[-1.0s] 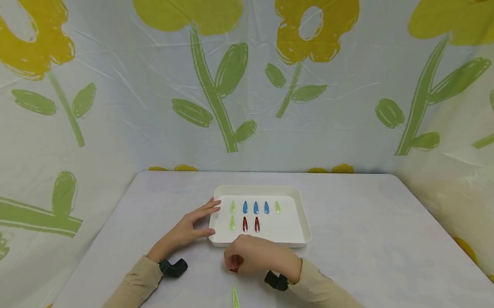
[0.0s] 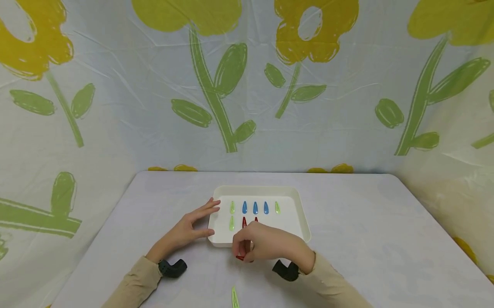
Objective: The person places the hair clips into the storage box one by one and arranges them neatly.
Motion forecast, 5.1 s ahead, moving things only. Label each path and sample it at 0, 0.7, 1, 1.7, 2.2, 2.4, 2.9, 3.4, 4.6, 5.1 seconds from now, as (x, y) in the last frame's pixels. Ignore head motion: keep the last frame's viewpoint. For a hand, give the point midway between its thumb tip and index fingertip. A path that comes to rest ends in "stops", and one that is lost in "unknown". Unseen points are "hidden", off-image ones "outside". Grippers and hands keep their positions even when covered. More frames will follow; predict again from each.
red hair clip: (241, 256) (247, 244) (250, 240) (260, 228) (263, 215) (265, 213) (266, 213) (268, 217) (268, 224) (267, 225)
right hand: (242, 262) (249, 251) (251, 246) (257, 227) (263, 214) (265, 210) (266, 209) (268, 213) (267, 222) (267, 224)

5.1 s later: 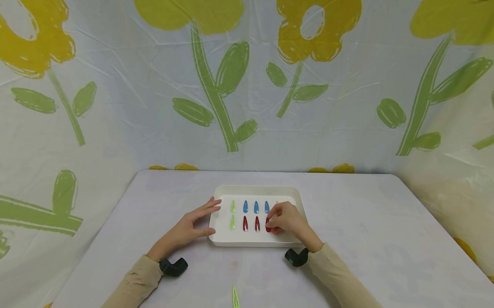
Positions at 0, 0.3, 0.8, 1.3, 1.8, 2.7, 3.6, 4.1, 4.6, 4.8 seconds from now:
right hand: (268, 224) (269, 224) (269, 225) (269, 224) (270, 221) (251, 230) (236, 280) (235, 301) stops

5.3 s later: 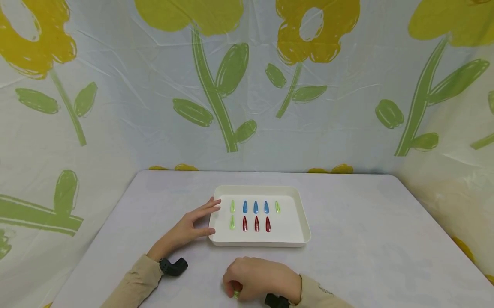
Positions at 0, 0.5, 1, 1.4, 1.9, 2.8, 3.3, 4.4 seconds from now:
light green hair clip: (236, 293) (236, 296) (234, 292) (233, 283) (240, 270) (252, 243) (257, 226) (269, 207)
right hand: (238, 298) (237, 300) (235, 297) (233, 288) (240, 276) (252, 247) (255, 231) (267, 206)

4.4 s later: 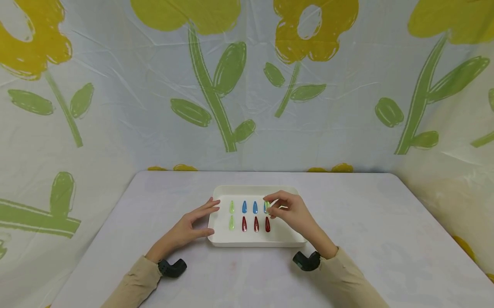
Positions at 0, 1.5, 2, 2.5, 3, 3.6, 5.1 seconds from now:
light green hair clip: (268, 207) (275, 218) (277, 223) stops
right hand: (266, 206) (276, 220) (277, 226) stops

